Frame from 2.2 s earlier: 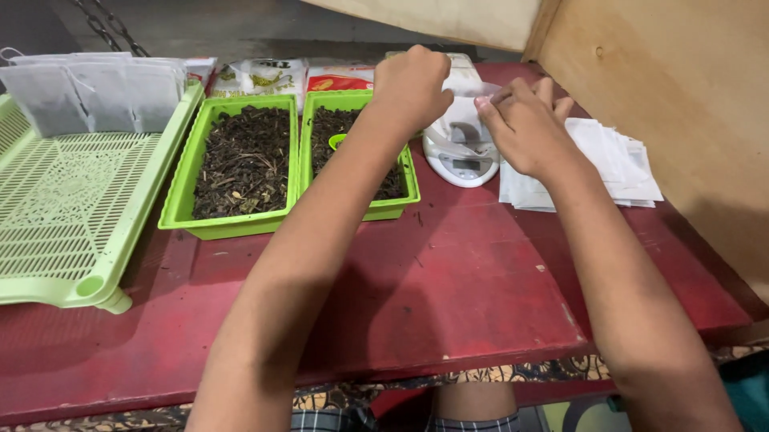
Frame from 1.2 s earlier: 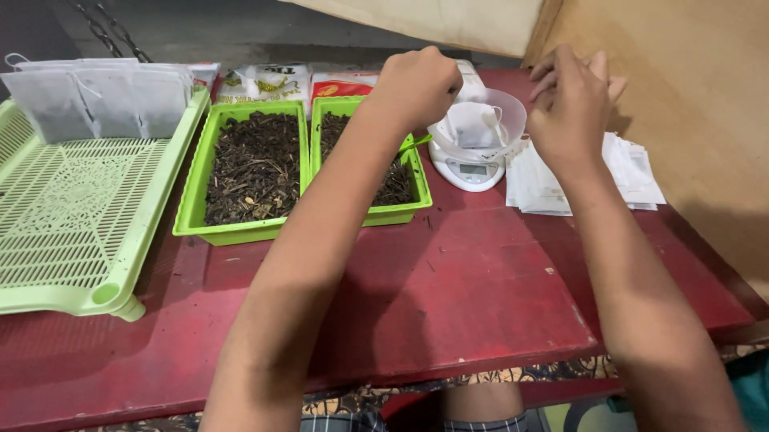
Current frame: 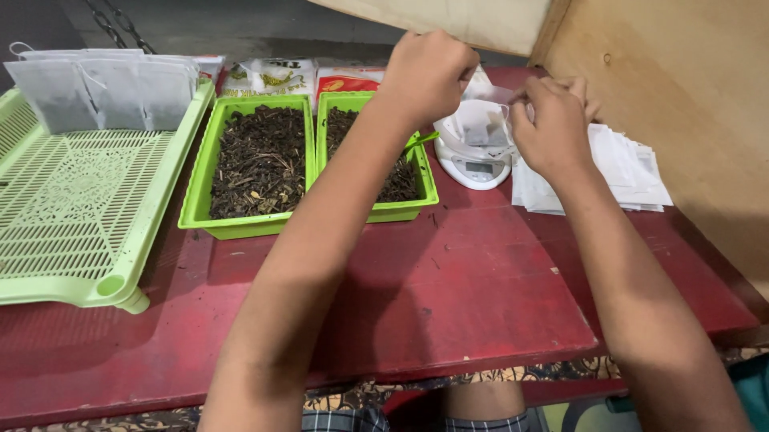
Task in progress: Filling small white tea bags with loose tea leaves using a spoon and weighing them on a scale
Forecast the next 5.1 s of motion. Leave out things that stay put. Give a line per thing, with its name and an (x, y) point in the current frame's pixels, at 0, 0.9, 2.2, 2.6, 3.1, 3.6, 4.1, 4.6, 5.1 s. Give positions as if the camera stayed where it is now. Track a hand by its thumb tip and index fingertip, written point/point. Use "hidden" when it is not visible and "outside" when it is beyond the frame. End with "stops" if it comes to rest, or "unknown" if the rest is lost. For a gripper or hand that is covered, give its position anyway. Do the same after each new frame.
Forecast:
white filled tea bag: (479, 125) (479, 125) (479, 125) (479, 125) (478, 124) (477, 106) (473, 89) (399, 87) (149, 74)
left hand: (446, 79)/(455, 87) (444, 74)/(452, 81) (420, 79)/(444, 65) (442, 82)/(445, 90) (443, 102)/(452, 91) (467, 99)/(443, 77) (471, 66)/(467, 54) (399, 95)/(399, 58) (165, 79)/(160, 47)
right hand: (522, 107)/(515, 115) (545, 90)/(531, 94) (533, 96)/(519, 97) (513, 98)/(495, 114) (523, 86)/(495, 113) (542, 62)/(491, 81) (485, 94)/(505, 59) (411, 96)/(410, 81) (195, 72)/(183, 63)

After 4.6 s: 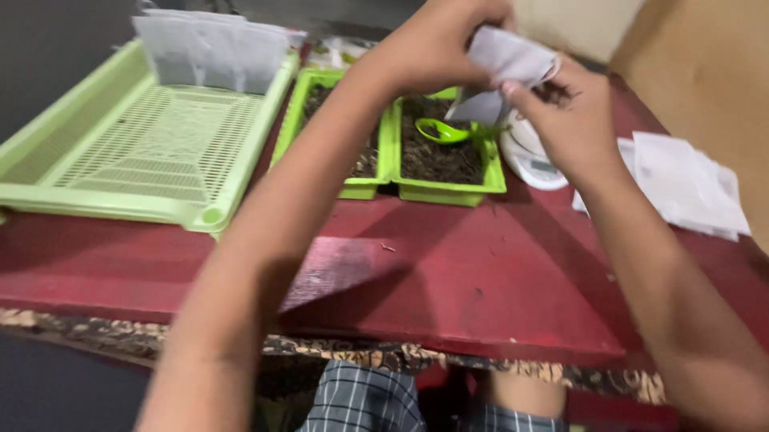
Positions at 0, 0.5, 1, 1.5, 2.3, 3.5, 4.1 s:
white filled tea bag: (499, 74) (280, 38) (234, 69) (230, 61) (261, 63) stops
white drawstring tea bag: hidden hidden hidden hidden hidden (648, 168) (674, 185)
left hand: (494, 82)/(502, 47) (282, 45)/(283, 15) (214, 62)/(205, 54) (237, 75)/(236, 84) (261, 97)/(262, 69) (268, 72)/(258, 63) (638, 137)/(658, 109)
right hand: (506, 85)/(507, 70) (309, 41)/(300, 32) (262, 59)/(257, 66) (260, 35)/(248, 24) (549, 107)/(540, 107) (689, 145)/(669, 134) (675, 158)/(675, 136)

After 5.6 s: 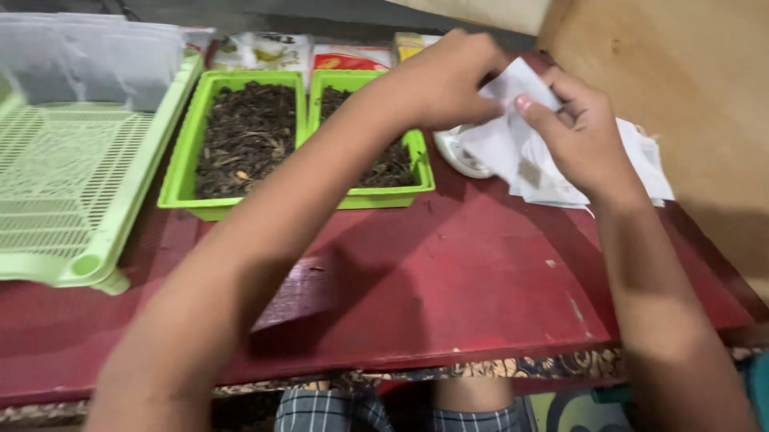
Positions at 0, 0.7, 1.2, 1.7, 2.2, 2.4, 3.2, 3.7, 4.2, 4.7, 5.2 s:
white drawstring tea bag: (505, 116) (366, 145) (361, 112) (360, 116) (360, 135) (358, 129) (364, 139) (364, 138) (346, 127) (315, 102) (301, 94)
green plastic spoon: (363, 127) (363, 127) (363, 127) (363, 127) (363, 127) (363, 127) (363, 127) (363, 127) (363, 127) (363, 127) (354, 100)
left hand: (499, 107)/(486, 104) (376, 122)/(355, 143) (362, 114)/(349, 107) (375, 153)/(370, 86) (358, 118)/(369, 91) (370, 129)/(375, 78) (387, 163)/(387, 107) (383, 167)/(382, 108) (368, 124)/(366, 99) (330, 83)/(333, 70) (299, 63)/(314, 60)
right hand: (518, 100)/(517, 102) (388, 127)/(384, 104) (388, 122)/(387, 111) (396, 124)/(390, 97) (395, 145)/(388, 118) (386, 149)/(385, 117) (394, 139)/(389, 119) (394, 136)/(389, 118) (398, 122)/(389, 112) (398, 124)/(401, 103) (393, 96)/(400, 82)

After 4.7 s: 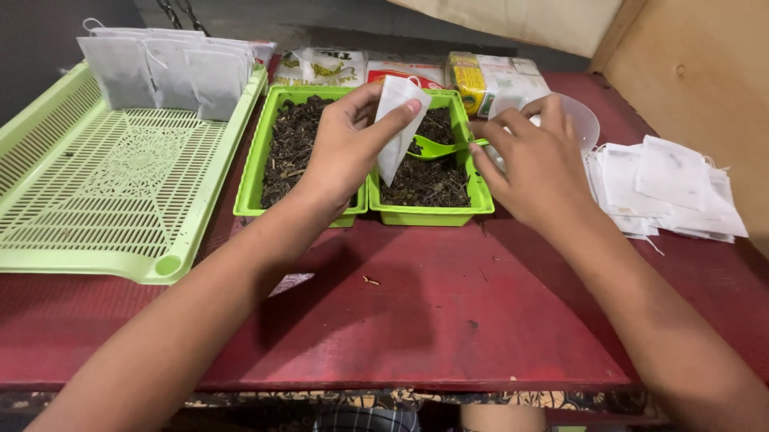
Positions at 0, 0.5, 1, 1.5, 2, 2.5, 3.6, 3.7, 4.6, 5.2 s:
white drawstring tea bag: (399, 124) (385, 116) (379, 112) (377, 109) (375, 112) (375, 112) (385, 115) (386, 116) (406, 134) (412, 147)
green plastic spoon: (442, 149) (424, 121) (413, 98) (427, 132) (431, 131) (429, 130) (448, 146) (449, 143) (478, 111) (478, 107)
left hand: (419, 107)/(418, 94) (391, 87)/(399, 83) (374, 80)/(392, 98) (367, 77)/(387, 94) (367, 79)/(386, 97) (367, 80)/(387, 94) (380, 83)/(397, 96) (380, 83)/(396, 98) (420, 116)/(419, 109) (436, 140)/(429, 104)
right hand: (472, 147)/(475, 126) (466, 119)/(474, 105) (449, 118)/(429, 100) (448, 126)/(451, 133) (458, 126)/(454, 117) (475, 132)/(459, 117) (455, 138)/(454, 144) (457, 133)/(452, 141) (511, 89)/(497, 103) (512, 80)/(493, 93)

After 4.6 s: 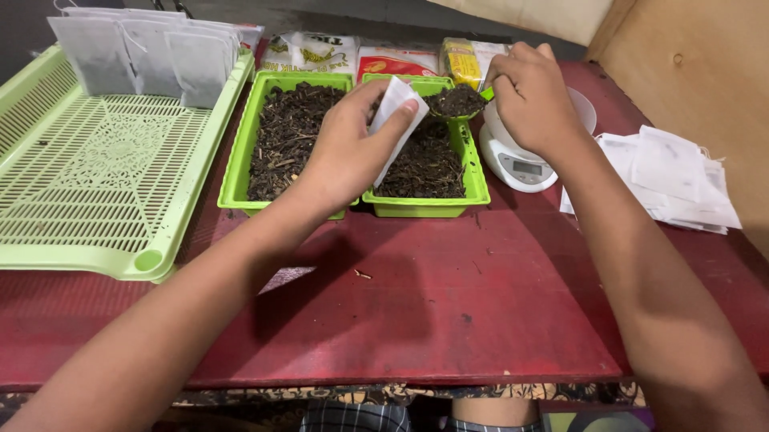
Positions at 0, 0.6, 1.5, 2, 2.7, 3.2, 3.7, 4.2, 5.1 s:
white drawstring tea bag: (396, 124) (402, 137) (409, 140) (408, 140) (409, 141) (411, 138) (407, 138) (406, 138) (408, 131)
green plastic spoon: (471, 100) (471, 94) (462, 98) (459, 96) (454, 92) (455, 85) (454, 84) (450, 83) (444, 77)
left hand: (411, 105)/(410, 98) (427, 130)/(420, 92) (434, 152)/(420, 88) (433, 154)/(418, 87) (425, 142)/(407, 81) (423, 133)/(405, 85) (406, 106)/(410, 104) (408, 110)/(409, 97) (416, 117)/(421, 105)
right hand: (505, 77)/(491, 92) (507, 67)/(486, 81) (490, 76)/(470, 83) (481, 81)/(462, 87) (480, 79)/(459, 82) (481, 77)/(460, 72) (482, 72)/(462, 71) (477, 75)/(456, 70) (476, 87)/(451, 79)

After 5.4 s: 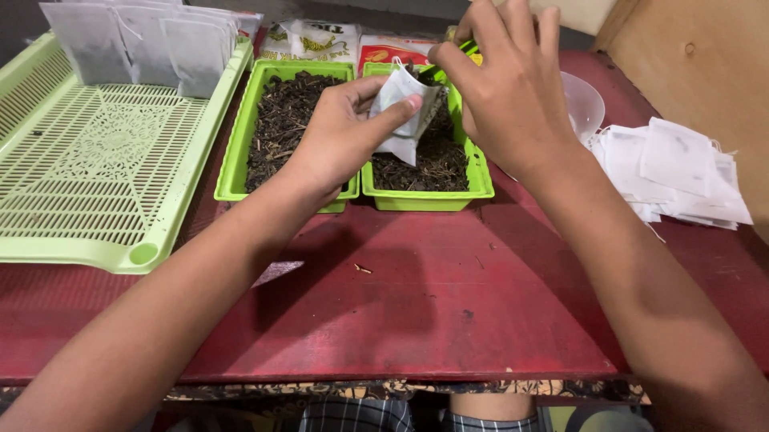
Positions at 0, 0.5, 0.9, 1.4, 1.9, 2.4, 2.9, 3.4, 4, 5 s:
white drawstring tea bag: (402, 114) (391, 106) (403, 103) (404, 105) (402, 103) (400, 102) (404, 105) (395, 97) (413, 109) (436, 117)
green plastic spoon: (437, 67) (441, 62) (456, 53) (441, 52) (426, 51) (435, 38) (465, 72) (484, 94) (460, 137) hidden
left hand: (418, 102)/(421, 91) (416, 91)/(413, 78) (416, 94)/(407, 63) (414, 90)/(413, 91) (406, 82)/(412, 71) (401, 80)/(400, 82) (400, 79)/(386, 93) (384, 72)/(394, 72) (402, 79)/(404, 101) (427, 112)/(425, 108)
right hand: (480, 66)/(447, 56) (434, 46)/(424, 51) (463, 49)/(440, 51) (441, 60)/(420, 55) (471, 27)/(452, 34) (495, 12)/(474, 20) unknown

